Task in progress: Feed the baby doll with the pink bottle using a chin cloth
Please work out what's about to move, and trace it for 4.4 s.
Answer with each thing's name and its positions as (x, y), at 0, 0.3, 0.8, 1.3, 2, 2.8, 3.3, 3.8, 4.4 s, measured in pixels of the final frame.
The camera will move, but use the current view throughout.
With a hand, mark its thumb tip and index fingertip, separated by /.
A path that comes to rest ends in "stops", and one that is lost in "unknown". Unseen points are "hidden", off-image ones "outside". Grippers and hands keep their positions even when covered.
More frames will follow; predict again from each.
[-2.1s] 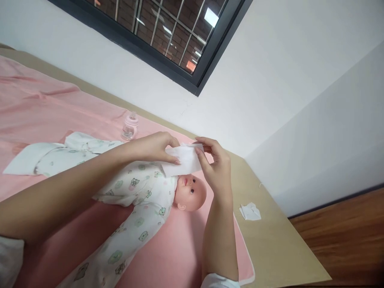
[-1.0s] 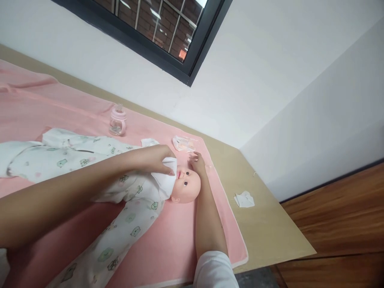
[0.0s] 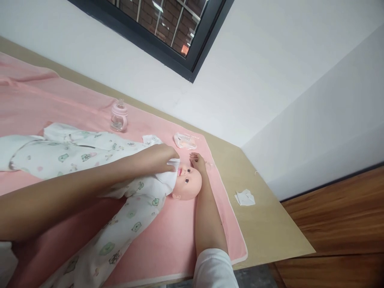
white folded cloth: (170, 174) (171, 172) (173, 167) (174, 167) (176, 166) (177, 170) (176, 167) (174, 169) (172, 173)
left hand: (171, 166)/(165, 163) (170, 165)/(165, 161) (170, 162)/(170, 165) (171, 164)/(176, 168) (166, 160)/(173, 167) (166, 167)/(171, 171) (167, 163)/(171, 167) unknown

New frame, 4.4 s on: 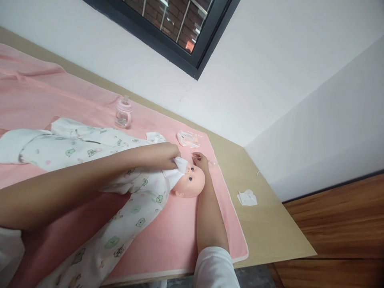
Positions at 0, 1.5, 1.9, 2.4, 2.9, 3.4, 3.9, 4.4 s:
left hand: (172, 167)/(169, 165) (173, 161)/(172, 161) (175, 159)/(175, 162) (175, 158)/(176, 161) (173, 161)/(183, 167) (173, 167)/(182, 173) (172, 164)/(178, 170) (174, 160)/(177, 164)

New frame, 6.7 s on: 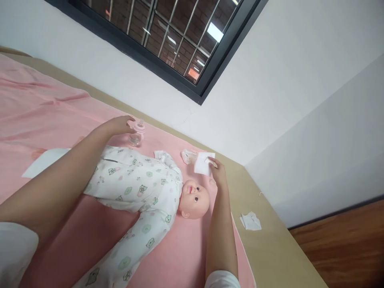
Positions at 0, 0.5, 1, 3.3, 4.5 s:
white folded cloth: (204, 163) (194, 154) (191, 155) (191, 155) hidden
pink baby bottle: (137, 134) (138, 134) hidden (177, 135) (187, 169)
clear bottle cap: (212, 182) (212, 182) (212, 182) (223, 164) (207, 154)
right hand: (210, 163)/(207, 157) (199, 157)/(200, 149) (211, 163)/(208, 158) (220, 160)/(225, 159) (196, 188)/(215, 140)

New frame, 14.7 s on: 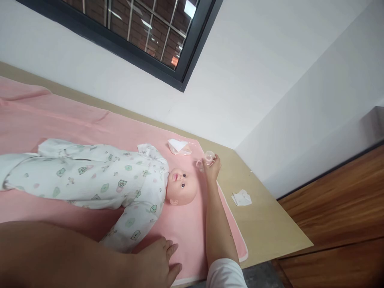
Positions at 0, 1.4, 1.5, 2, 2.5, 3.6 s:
pink baby bottle: hidden (169, 156) (171, 154) (167, 156) (165, 160) (162, 153)
clear bottle cap: hidden (183, 142) (185, 147) (184, 159) (181, 162) (177, 153)
left hand: outside/(177, 279) (180, 167)/(185, 134) (174, 164)/(183, 137) (159, 156)/(175, 148) (155, 157)/(172, 151) (151, 151)/(169, 146)

